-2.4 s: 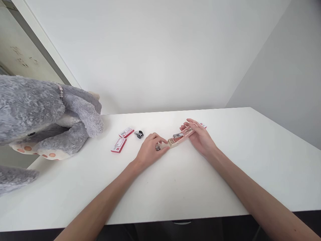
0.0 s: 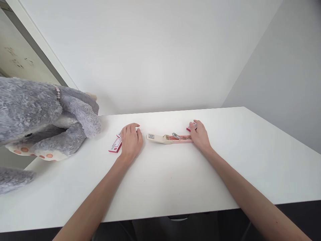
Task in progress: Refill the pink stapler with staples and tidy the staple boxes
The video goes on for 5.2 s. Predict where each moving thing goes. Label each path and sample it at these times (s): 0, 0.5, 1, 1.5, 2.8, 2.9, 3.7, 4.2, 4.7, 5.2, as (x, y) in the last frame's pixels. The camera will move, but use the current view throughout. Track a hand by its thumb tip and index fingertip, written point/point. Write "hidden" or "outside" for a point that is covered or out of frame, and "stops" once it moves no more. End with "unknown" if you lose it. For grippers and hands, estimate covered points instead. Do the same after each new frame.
pink and cream stapler: (170, 139) (170, 140) (168, 150) (169, 152) (170, 143) (170, 143) (170, 144) (167, 146) stops
red and white staple box: (192, 127) (171, 131) (161, 132) (147, 129) (149, 132) (149, 132) (152, 129) (158, 133) (160, 137) (161, 137)
left hand: (139, 130)/(140, 127) (148, 134)/(151, 132) (157, 143)/(162, 133) (151, 138)/(153, 132) (148, 137)/(147, 130) (148, 137)/(148, 130) (148, 129)/(144, 126) (154, 131)/(148, 127) (156, 132)/(152, 128) (157, 132)/(154, 129)
right hand: (191, 123)/(191, 120) (183, 125)/(180, 128) (177, 131)/(175, 133) (179, 133)/(176, 134) (186, 132)/(182, 131) (186, 132)/(182, 131) (185, 129)/(182, 129) (174, 135)/(173, 134) (170, 141)/(169, 136) (171, 141)/(169, 137)

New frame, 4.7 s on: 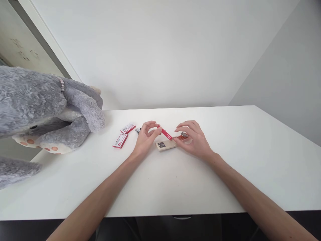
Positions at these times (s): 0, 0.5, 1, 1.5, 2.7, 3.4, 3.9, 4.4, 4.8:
red and white staple box: (166, 133) (167, 134) (169, 133) (170, 131) (175, 131) (175, 132) (178, 130) (175, 129) (174, 131)
left hand: (161, 128)/(157, 124) (162, 129)/(159, 125) (166, 130)/(167, 129) (159, 125)/(163, 126) (163, 129)/(163, 133) (164, 132)/(165, 129) (164, 132)/(164, 131) (165, 130)/(167, 130) (167, 132)/(168, 131)
right hand: (176, 138)/(175, 133) (176, 138)/(175, 134) (180, 134)/(174, 135) (181, 133)/(176, 134) (186, 129)/(187, 136) (187, 133)/(189, 137) (190, 129)/(193, 135) (188, 130)/(188, 135) (183, 131)/(181, 136)

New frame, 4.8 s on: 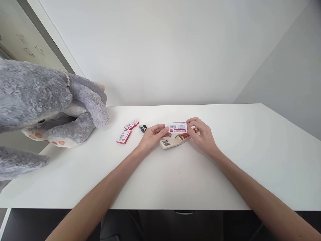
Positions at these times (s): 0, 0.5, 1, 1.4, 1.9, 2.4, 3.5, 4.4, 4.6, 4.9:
red and white staple box: (178, 127) (176, 125) (176, 126) (167, 120) (163, 127) (150, 124) stops
small silver strip of staples: hidden hidden hidden (169, 134) (169, 134) (169, 134) hidden (173, 136) (174, 133) (184, 121)
left hand: (170, 128)/(171, 128) (169, 126)/(174, 126) (170, 128)/(176, 128) (164, 124)/(165, 122) (163, 133)/(166, 125) (155, 128)/(155, 126) (166, 127)/(167, 128) (174, 133)/(173, 127) (174, 134)/(173, 127) (177, 145)/(177, 130)
right hand: (187, 127)/(185, 132) (187, 124)/(182, 131) (185, 126)/(178, 127) (187, 124)/(184, 117) (190, 126)/(186, 123) (190, 126)/(186, 124) (189, 125)/(186, 125) (176, 136)/(173, 133) (177, 133)/(175, 132) (187, 122)/(185, 122)

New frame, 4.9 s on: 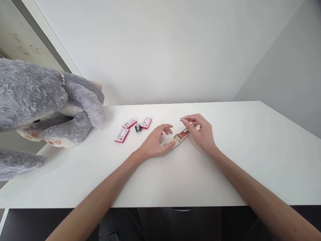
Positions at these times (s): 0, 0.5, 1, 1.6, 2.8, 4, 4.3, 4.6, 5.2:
pink and cream stapler: (178, 138) (178, 134) (172, 130) (171, 130) (173, 130) (178, 133) stops
left hand: (175, 143)/(174, 128) (169, 136)/(170, 128) (159, 129)/(161, 126) (158, 129)/(161, 128) (159, 130)/(163, 129) (166, 134)/(170, 134) (166, 136)/(172, 136) (166, 136)/(171, 136) (160, 133)/(168, 129)
right hand: (184, 120)/(182, 121) (186, 120)/(184, 120) (182, 123)/(181, 122) (181, 125)/(179, 125) (190, 117)/(188, 115) (180, 127)/(175, 122) (179, 129)/(175, 125) (178, 129)/(174, 128) (177, 130)/(176, 130)

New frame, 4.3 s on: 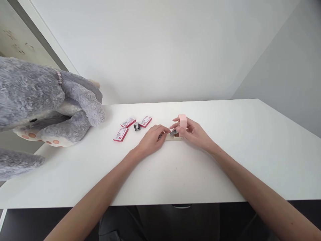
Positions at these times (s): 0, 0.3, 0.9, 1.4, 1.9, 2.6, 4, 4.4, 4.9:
pink and cream stapler: (177, 132) (176, 132) (176, 130) (177, 129) (176, 128) (179, 122) (175, 123) stops
red and white staple box: (145, 121) (145, 121) (145, 121) (145, 121) (145, 121) (146, 121) (167, 129) stops
left hand: (165, 134)/(171, 134) (165, 135)/(170, 134) (159, 132)/(166, 127) (158, 131)/(163, 123) (157, 131)/(163, 122) (160, 133)/(161, 123) (165, 129)/(163, 121) (130, 119)/(132, 110) (121, 116)/(123, 112)
right hand: (178, 127)/(173, 123) (176, 127)/(173, 126) (176, 128)/(175, 128) (175, 129)/(174, 127) (174, 131)/(173, 119) (178, 129)/(182, 111) (174, 130)/(175, 112) (176, 126)/(175, 113) (176, 125)/(174, 114)

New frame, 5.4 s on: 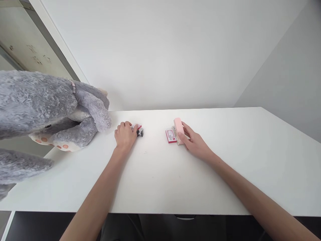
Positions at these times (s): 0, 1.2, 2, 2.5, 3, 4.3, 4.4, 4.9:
red and white staple box: (136, 127) (133, 122) (163, 135) (165, 136) (171, 139) (168, 135) (166, 131) (166, 131)
left hand: (136, 125)/(132, 127) (137, 120)/(131, 124) (168, 134)/(161, 129) (169, 136)/(163, 130) (179, 151)/(175, 132) (175, 143)/(169, 131) (174, 137)/(166, 125) (173, 138)/(165, 126)

